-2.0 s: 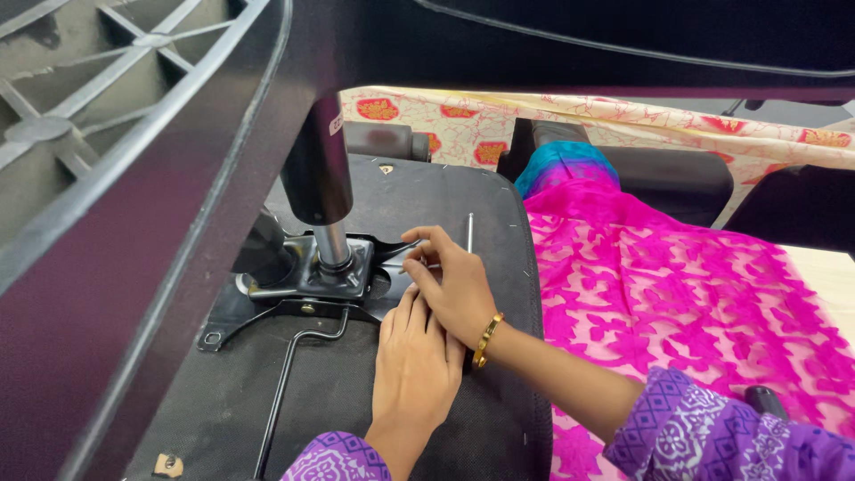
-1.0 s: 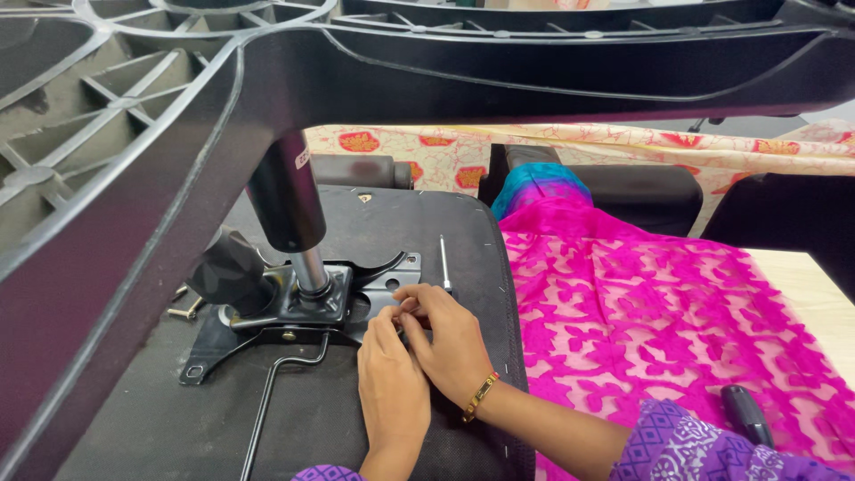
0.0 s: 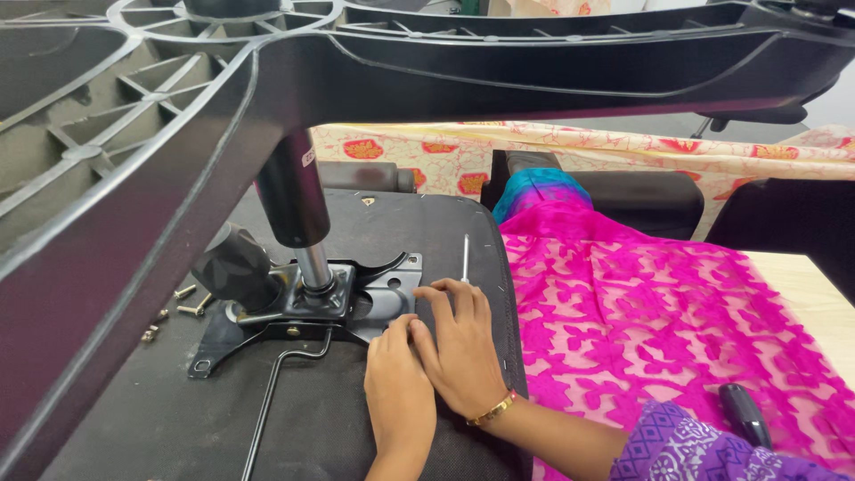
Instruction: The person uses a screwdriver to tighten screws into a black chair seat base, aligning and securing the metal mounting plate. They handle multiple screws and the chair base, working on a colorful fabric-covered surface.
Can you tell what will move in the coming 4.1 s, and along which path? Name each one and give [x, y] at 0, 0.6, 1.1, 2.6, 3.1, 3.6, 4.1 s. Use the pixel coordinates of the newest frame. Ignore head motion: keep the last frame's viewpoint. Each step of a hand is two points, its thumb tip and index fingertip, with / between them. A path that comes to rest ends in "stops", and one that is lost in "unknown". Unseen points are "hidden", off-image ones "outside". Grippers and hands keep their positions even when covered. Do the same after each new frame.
black-handled screwdriver: [465, 275] [464, 294] [441, 297] [368, 421] stops
silver screw: [362, 319] [301, 321] hidden hidden hidden hidden hidden
left hand: [416, 337]/[410, 318] [301, 321]/[302, 310] [168, 349]/[159, 338] [310, 362]/[298, 309] [314, 347]/[307, 337] [316, 349]/[314, 335] [328, 349]/[331, 323]
right hand: [416, 325]/[419, 293] [405, 354]/[408, 333] [428, 368]/[402, 349] [388, 348]/[381, 310] [314, 172]/[343, 150] [277, 109]/[320, 86] [298, 124]/[343, 64]

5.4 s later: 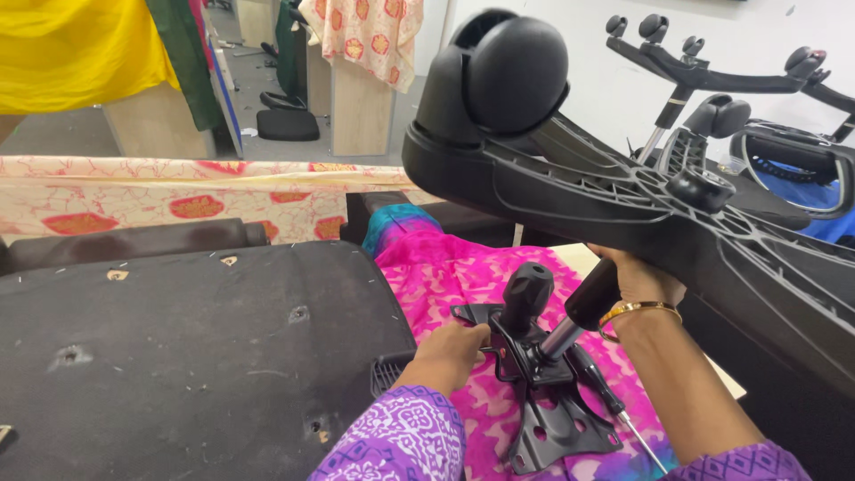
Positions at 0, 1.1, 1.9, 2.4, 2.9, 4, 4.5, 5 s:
black wheeled chair base with column and mounting plate: [635, 261] [563, 358] stops
black-handled screwdriver: outside outside outside [198, 467] [170, 476] [186, 475] [324, 457] [370, 381]
black chair seat: [174, 361] [174, 361] [161, 439] [169, 445] [161, 458] stops
left hand: [482, 359]/[484, 344] [218, 421]/[177, 385] outside outside [34, 454]/outside [77, 413]/[77, 394] [63, 388]/[48, 388] [21, 420]/[8, 426]
right hand: [590, 232]/[642, 214] [253, 424]/[268, 361] outside/[202, 459] [242, 448]/[221, 419] [230, 458]/[206, 426] [237, 464]/[208, 428] [388, 480]/[363, 426] [421, 361]/[424, 327]

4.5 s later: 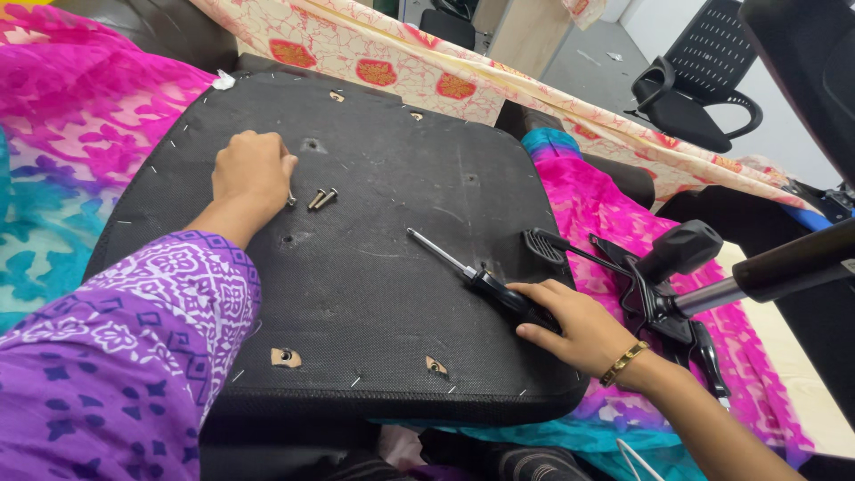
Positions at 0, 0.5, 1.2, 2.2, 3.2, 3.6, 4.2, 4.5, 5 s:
black-handled screwdriver: [489, 286] [546, 245] [552, 237] [533, 284] [546, 289] [540, 295] [515, 281] [513, 294] [514, 293]
silver screw: hidden hidden [416, 304] [441, 369] [442, 369] [436, 365] [430, 361] stops
left hand: [293, 163]/[282, 159] [267, 173]/[257, 173] [425, 308]/[433, 286] [445, 377]/[446, 283] [452, 389]/[447, 365] [449, 385]/[448, 366] [458, 373]/[449, 365] stops
right hand: [520, 333]/[508, 286] [595, 248]/[600, 225] [589, 222]/[614, 162] [576, 271]/[593, 192] [582, 279]/[612, 196] [537, 286]/[596, 217] [581, 238]/[559, 195] [520, 261]/[556, 220] [534, 270]/[553, 218]

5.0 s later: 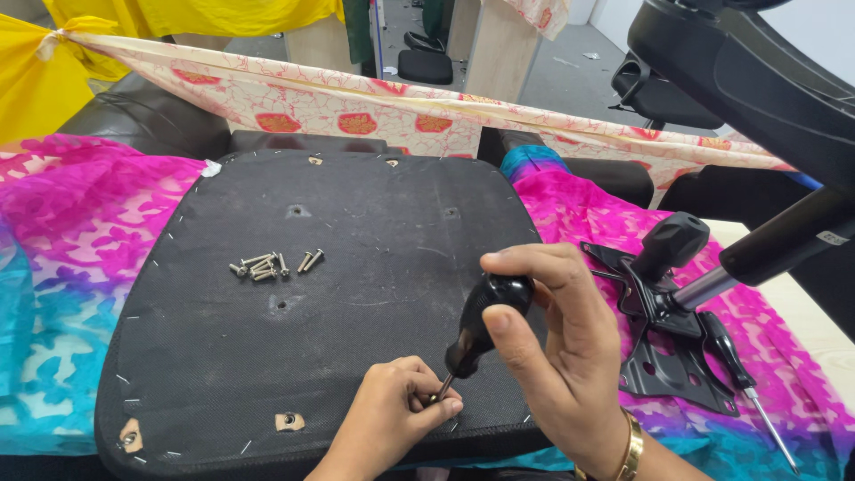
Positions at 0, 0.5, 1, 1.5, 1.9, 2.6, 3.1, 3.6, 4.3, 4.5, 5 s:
black-handled screwdriver: [478, 331] [477, 335] [475, 331] [464, 333] [460, 315] [475, 327] [468, 324] [465, 334] [498, 332] [503, 328] [505, 323]
left hand: [461, 405]/[450, 402] [459, 410]/[454, 400] [460, 409]/[447, 408] [462, 406]/[444, 409] [460, 406]/[437, 416] [453, 427]/[454, 389] [463, 401]/[440, 405] [461, 419]/[456, 406] [461, 411]/[442, 412] [459, 413]/[443, 414] [457, 417]/[447, 411]
right hand: [489, 308]/[497, 257] [520, 311]/[482, 264] [517, 291]/[496, 257] [508, 296]/[485, 262] [476, 271]/[471, 242] [518, 286]/[496, 241] [496, 286]/[469, 248] [485, 301]/[457, 259] [466, 305]/[466, 267] [474, 304]/[472, 267] [483, 288]/[483, 246]

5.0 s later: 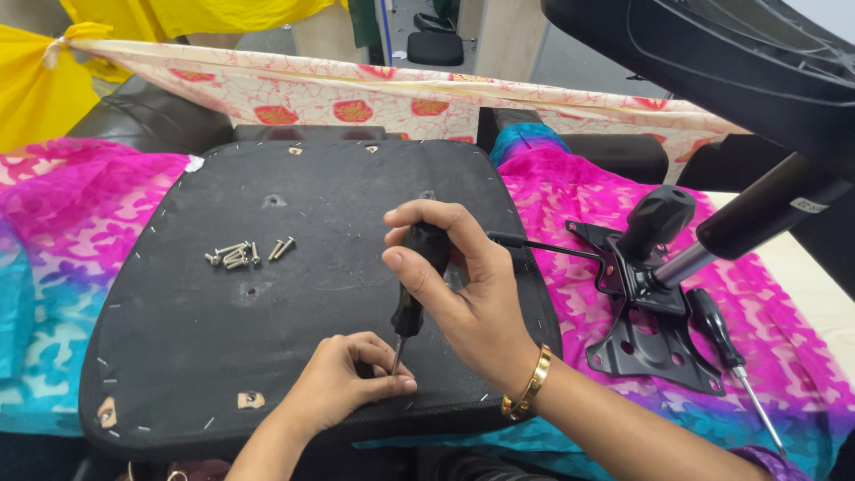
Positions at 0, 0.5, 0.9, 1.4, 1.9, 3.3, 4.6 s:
black-handled screwdriver: [414, 294] [396, 292] [359, 300] [355, 307] [361, 313] [368, 314] [383, 320]
left hand: [411, 390]/[402, 384] [403, 397]/[407, 372] [399, 392]/[394, 391] [399, 394]/[408, 379] [396, 391]/[401, 383] stops
right hand: [390, 260]/[393, 220] [395, 243]/[408, 207] [397, 249]/[373, 217] [354, 255]/[374, 229] [386, 292]/[409, 238] [401, 271]/[409, 237] [404, 276]/[436, 233]

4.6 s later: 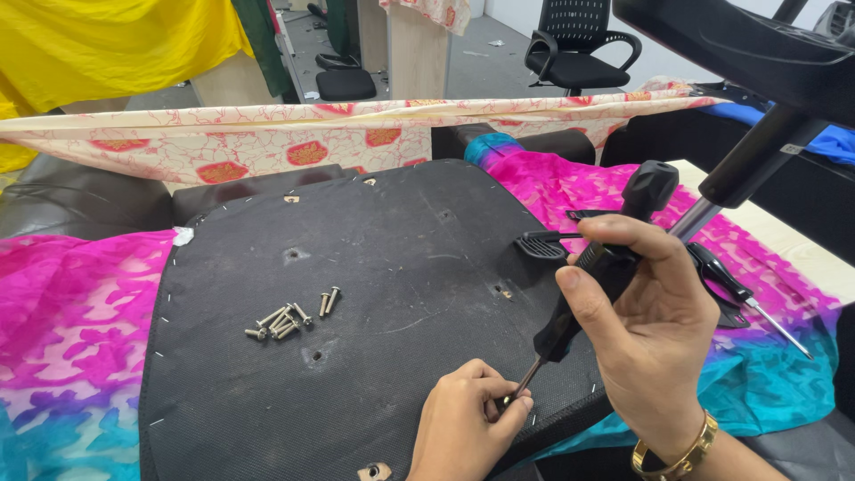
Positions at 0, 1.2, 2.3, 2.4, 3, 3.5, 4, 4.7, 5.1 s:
right hand: [569, 273]/[599, 221] [582, 272]/[594, 222] [573, 265]/[589, 237] [604, 273]/[596, 226] [606, 264]/[591, 227] [604, 277]/[584, 231] [606, 276]/[592, 234] [574, 282]/[612, 207] [600, 266]/[587, 221]

